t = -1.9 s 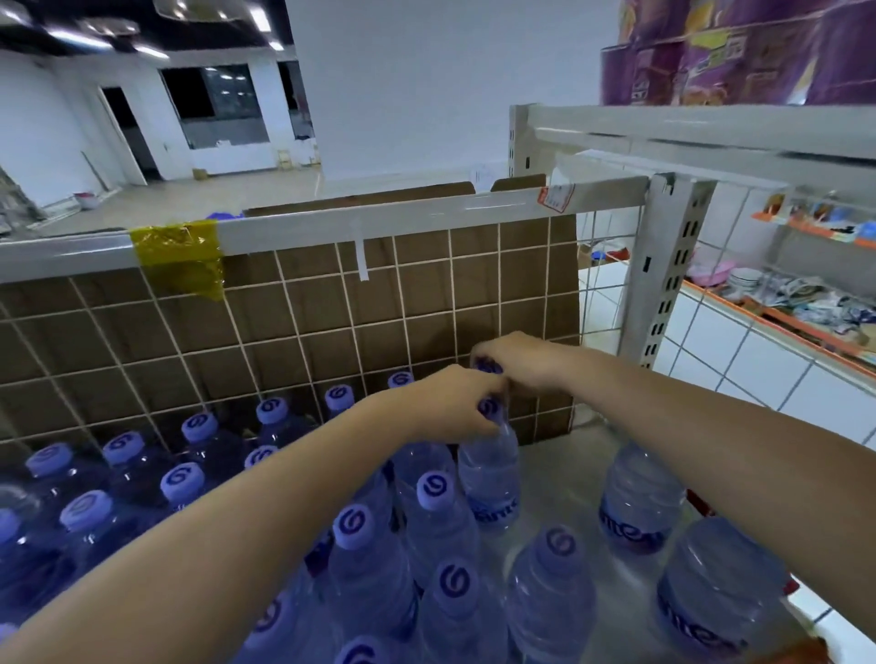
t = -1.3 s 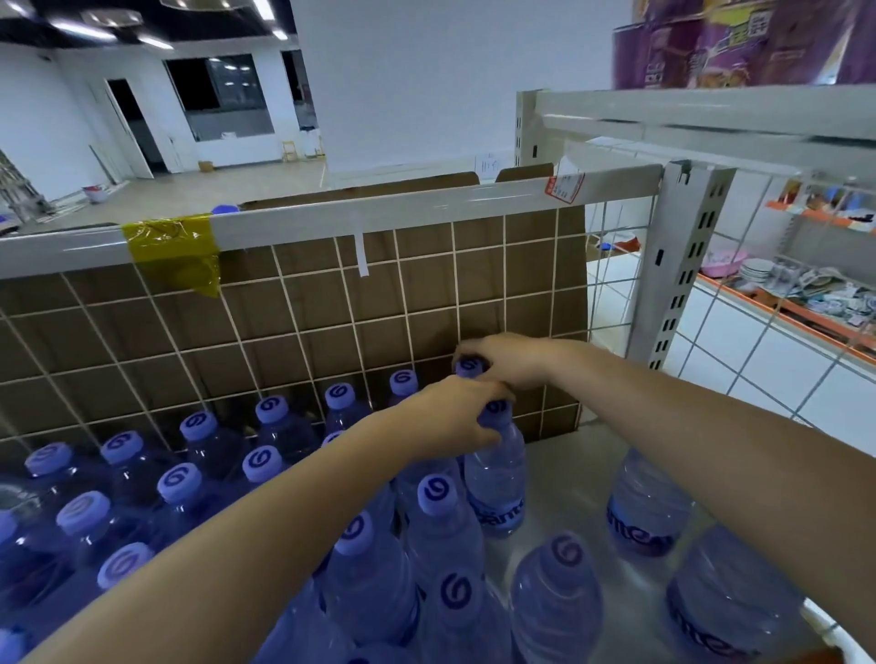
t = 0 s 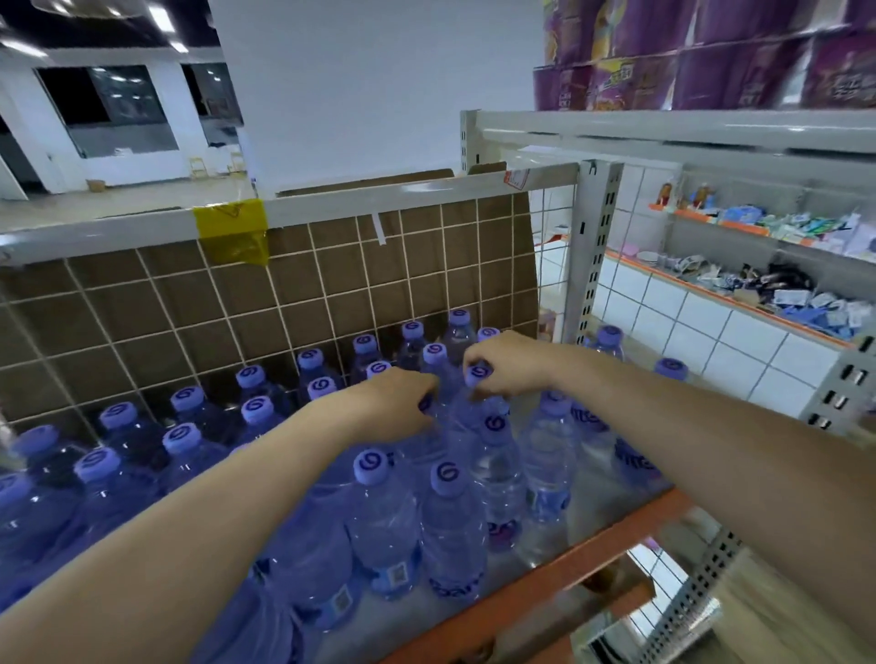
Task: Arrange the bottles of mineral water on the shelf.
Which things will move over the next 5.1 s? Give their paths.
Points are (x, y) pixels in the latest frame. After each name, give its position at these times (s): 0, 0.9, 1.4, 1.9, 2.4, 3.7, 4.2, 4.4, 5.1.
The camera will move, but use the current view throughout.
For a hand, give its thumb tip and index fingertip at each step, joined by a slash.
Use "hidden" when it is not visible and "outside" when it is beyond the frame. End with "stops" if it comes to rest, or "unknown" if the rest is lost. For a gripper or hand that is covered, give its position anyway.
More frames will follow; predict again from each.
blue-capped water bottle: (475, 415) (551, 268) (505, 308) (496, 312) (497, 307) (497, 317) stops
blue-capped water bottle: (422, 452) (546, 292) (532, 368) (531, 374) (534, 370) (532, 352) stops
blue-capped water bottle: hidden hidden hidden hidden hidden (177, 560) (177, 560) (177, 560) (116, 579)
left hand: (437, 421)/(425, 409) (557, 228)/(541, 230) (544, 327)/(540, 321) (543, 329)/(536, 328) (542, 329)/(539, 309) (176, 490)/(162, 490) (200, 534)/(171, 525) (170, 534)/(139, 519) outside
right hand: (467, 394)/(474, 383) (524, 219)/(538, 224) (502, 299)/(493, 294) (489, 307)/(481, 304) (497, 295)/(496, 292) (236, 439)/(244, 424) (231, 495)/(241, 461) (209, 483)/(213, 455) (80, 556)/(110, 521)

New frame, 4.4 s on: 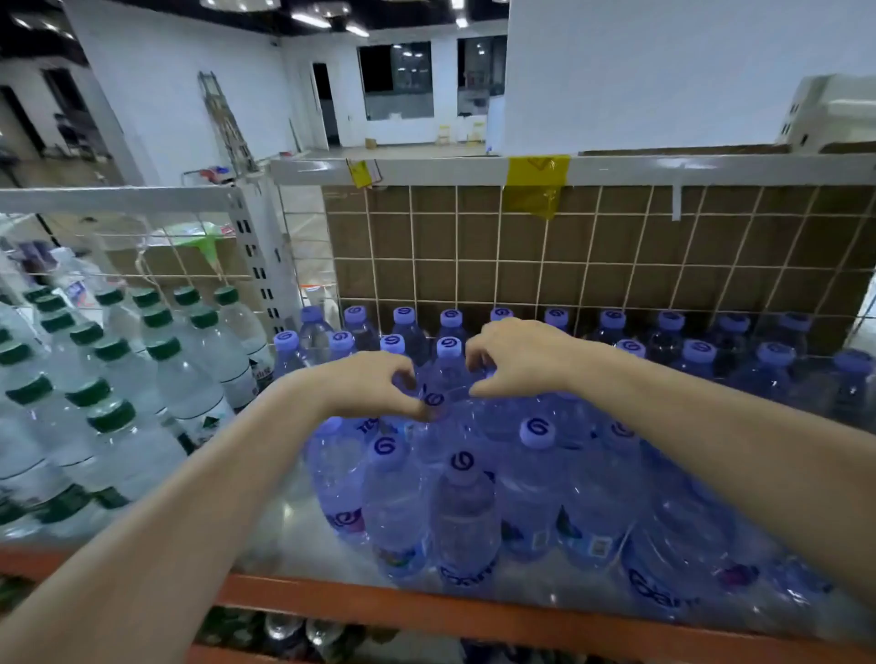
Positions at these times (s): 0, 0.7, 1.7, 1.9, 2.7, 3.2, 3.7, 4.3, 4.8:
blue-capped water bottle: (339, 486) (263, 462) (248, 423) (270, 419) stops
blue-capped water bottle: (435, 435) (391, 429) (323, 417) stops
blue-capped water bottle: (394, 509) (394, 509) (394, 509) (394, 509) (398, 451) (390, 439) (391, 441) (394, 458) (394, 458)
blue-capped water bottle: (490, 432) (490, 432) (490, 432) (490, 432) (475, 442) (450, 444) stops
left hand: (443, 414)/(419, 394) (297, 420)/(293, 405) (288, 369)/(278, 358) (343, 363)/(333, 356) (405, 406)/(401, 386) (396, 395)/(403, 384) (400, 389)/(395, 370) (511, 400)/(489, 389) (563, 439)/(539, 410)
right hand: (468, 389)/(472, 369) (382, 402)/(402, 387) (328, 362)/(344, 347) (403, 368)/(422, 364) (461, 399)/(475, 388) (434, 396)/(458, 388) (447, 389)/(460, 372) (542, 361)/(554, 355) (554, 401)/(575, 382)

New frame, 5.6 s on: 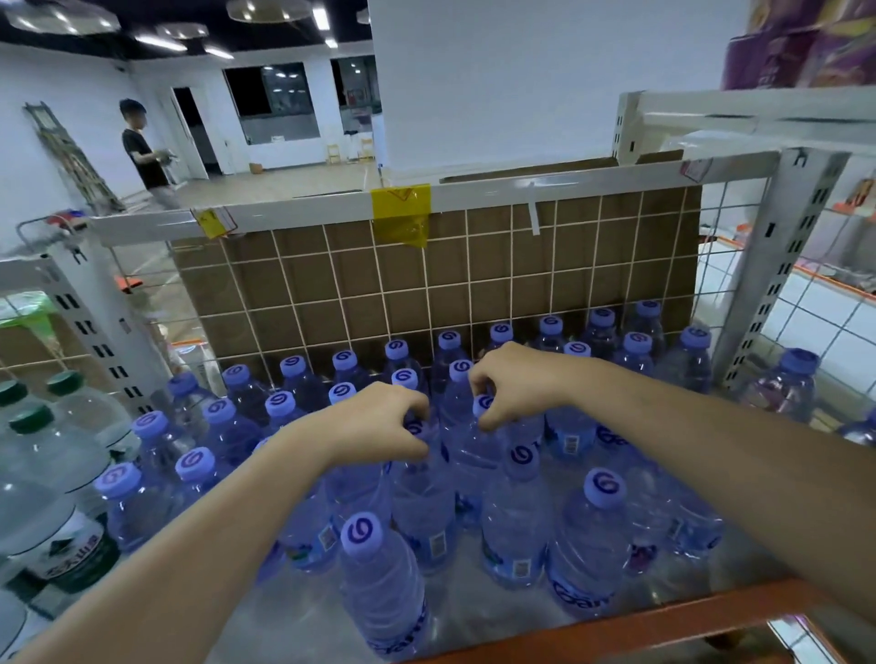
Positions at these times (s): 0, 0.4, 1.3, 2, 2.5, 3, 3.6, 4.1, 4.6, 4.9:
blue-capped water bottle: (476, 459) (475, 461) (470, 457) (467, 501) (467, 501) hidden hidden hidden hidden hidden
blue-capped water bottle: (517, 518) (517, 518) (517, 518) (517, 518) (514, 524) (497, 526) (515, 524) (540, 524) (586, 527) (610, 482)
blue-capped water bottle: (589, 545) (589, 545) (589, 545) (589, 545) (587, 543) (567, 489) (542, 462) (548, 472) stops
blue-capped water bottle: (646, 527) (646, 527) (646, 527) (646, 527) (646, 527) (646, 527) (646, 527) (638, 504) (639, 445) (651, 415)
left hand: (427, 445)/(420, 431) (431, 426)/(404, 420) (420, 433)/(432, 411) (484, 455)/(481, 419) (542, 480)/(530, 455) (525, 463)/(491, 443) (535, 466)/(508, 449) (568, 458)/(541, 440) (618, 456)/(590, 441) (636, 426)/(613, 409)
right hand: (475, 424)/(485, 406) (469, 427)/(487, 410) (472, 430)/(480, 409) (491, 456)/(527, 440) (587, 501)/(588, 473) (559, 413)/(581, 408) (531, 410)/(546, 388) (623, 455)/(637, 429) (639, 383)/(652, 365) (648, 367)/(666, 348)

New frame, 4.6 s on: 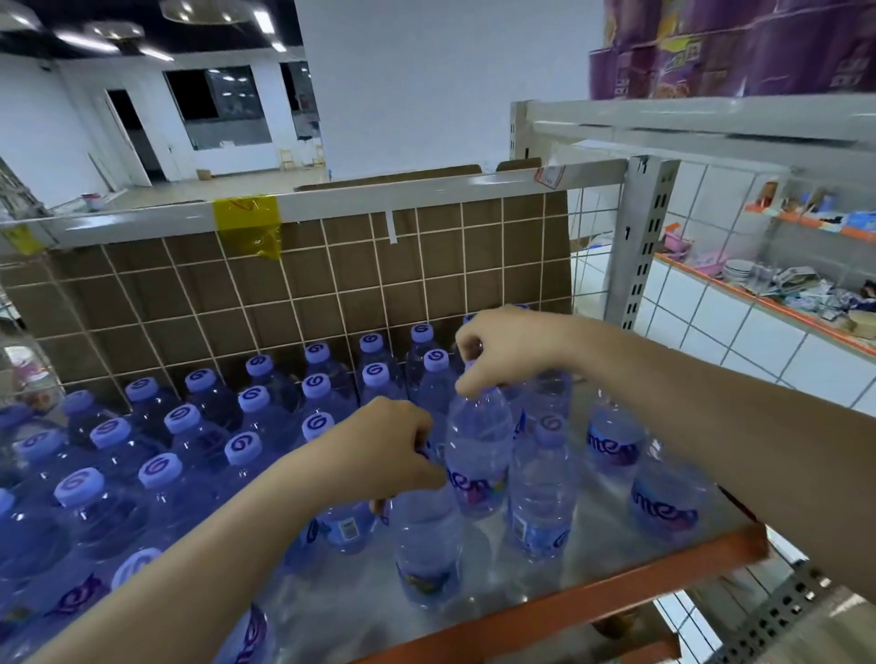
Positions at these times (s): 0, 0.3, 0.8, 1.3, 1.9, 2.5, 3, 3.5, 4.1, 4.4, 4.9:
blue-capped water bottle: (226, 637) (226, 637) (226, 637) (226, 637) (226, 637) (226, 637) (226, 637) (226, 637) (214, 620) (280, 599) (478, 528)
blue-capped water bottle: (427, 537) (458, 488) (455, 457) (458, 467) (458, 467) (458, 467) (458, 467) (458, 467) (458, 467) (458, 467) hidden
blue-capped water bottle: (479, 449) (499, 417) (502, 425) (507, 448) stops
blue-capped water bottle: (542, 490) (542, 490) (542, 490) (542, 490) (542, 490) (542, 490) (542, 490) (542, 490) (542, 490) (544, 490) (576, 486)
blue-capped water bottle: (615, 435) (615, 435) (615, 435) (615, 435) (620, 418) (585, 425) (612, 439) stops
left hand: (440, 464)/(409, 450) (465, 431)/(438, 416) (453, 399)/(466, 388) (498, 390)/(493, 375) (533, 397)/(523, 385) (528, 395)/(518, 383) (477, 381)/(467, 357) (270, 454)/(260, 448) (207, 569)/(156, 551) (285, 547)/(253, 526) (485, 463)/(452, 458)
right hand: (463, 389)/(477, 370) (480, 372)/(498, 352) (495, 398)/(506, 382) (539, 341)/(557, 338) (611, 375)/(627, 367) (561, 383)/(580, 380) (524, 369)/(535, 356) (361, 437)/(381, 425) (386, 469)/(408, 460) (499, 428)/(529, 412) (572, 432)/(588, 419)

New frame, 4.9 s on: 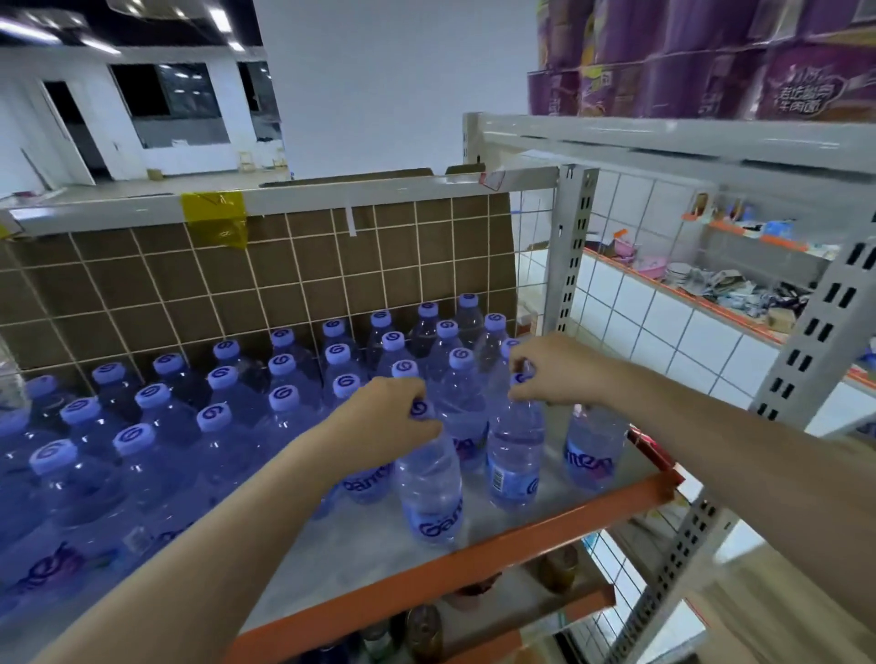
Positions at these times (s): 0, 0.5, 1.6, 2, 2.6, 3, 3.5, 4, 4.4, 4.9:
blue-capped water bottle: (430, 479) (490, 452) (426, 474) stops
blue-capped water bottle: (516, 445) (531, 443) (480, 455) (479, 454) (485, 459) (489, 456) (489, 456) (480, 458) stops
blue-capped water bottle: (594, 441) (594, 441) (594, 441) (594, 441) (579, 432) (532, 442) (533, 442) (535, 447) (535, 447) hidden
left hand: (434, 418)/(405, 415) (493, 396)/(475, 396) (431, 418)/(414, 404) (450, 418)/(424, 405) (492, 398)/(477, 391) (494, 401)/(478, 392) (491, 399)/(473, 394) (415, 379)/(400, 379) (225, 444)/(203, 457) outside
right hand: (507, 393)/(521, 382) (525, 386)/(533, 376) (465, 409)/(467, 389) (481, 400)/(480, 370) (569, 389)/(596, 379) (527, 390)/(546, 391) (519, 400)/(540, 385) (444, 375)/(458, 369) (313, 413)/(330, 408) (23, 531)/(53, 524)

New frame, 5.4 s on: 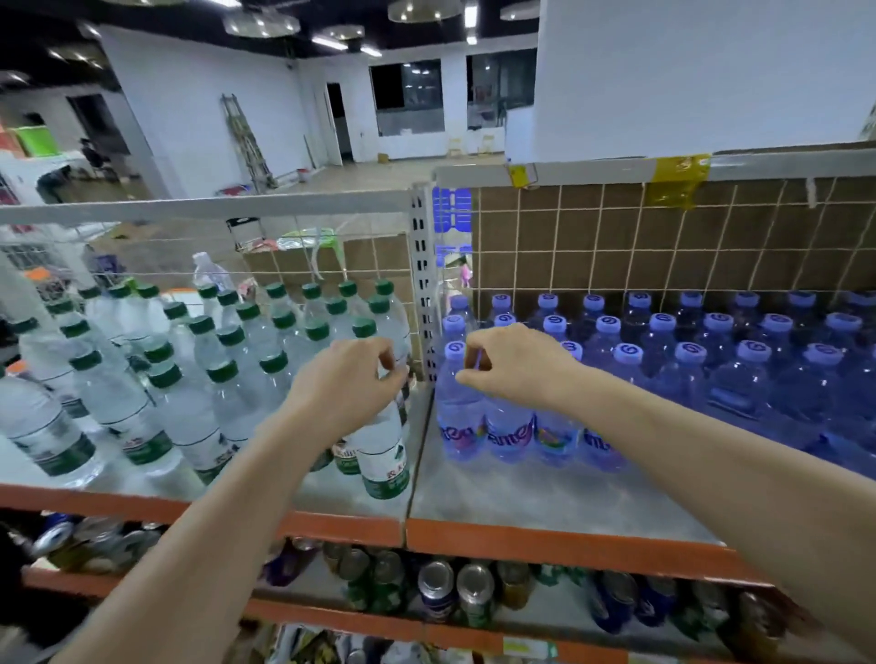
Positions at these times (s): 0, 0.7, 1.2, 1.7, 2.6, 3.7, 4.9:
green-capped water bottle: (391, 322) (391, 322) (385, 319) (391, 300) (402, 312) (369, 309) hidden
green-capped water bottle: hidden (350, 307) (350, 307) (350, 307) (350, 307) (353, 304) (297, 315)
green-capped water bottle: hidden hidden hidden hidden hidden (229, 301) (231, 320)
left hand: (407, 361)/(392, 371) (270, 316)/(258, 323) (236, 308)/(231, 302) (223, 277)/(230, 270) (313, 294)/(323, 287) (325, 297)/(328, 290) (244, 306)/(238, 298)
right hand: (459, 368)/(473, 365) (359, 315)/(371, 315) (344, 294)/(352, 297) (347, 272)/(349, 269) (389, 290)/(395, 288) (341, 294)/(352, 286) (273, 292)/(282, 286)

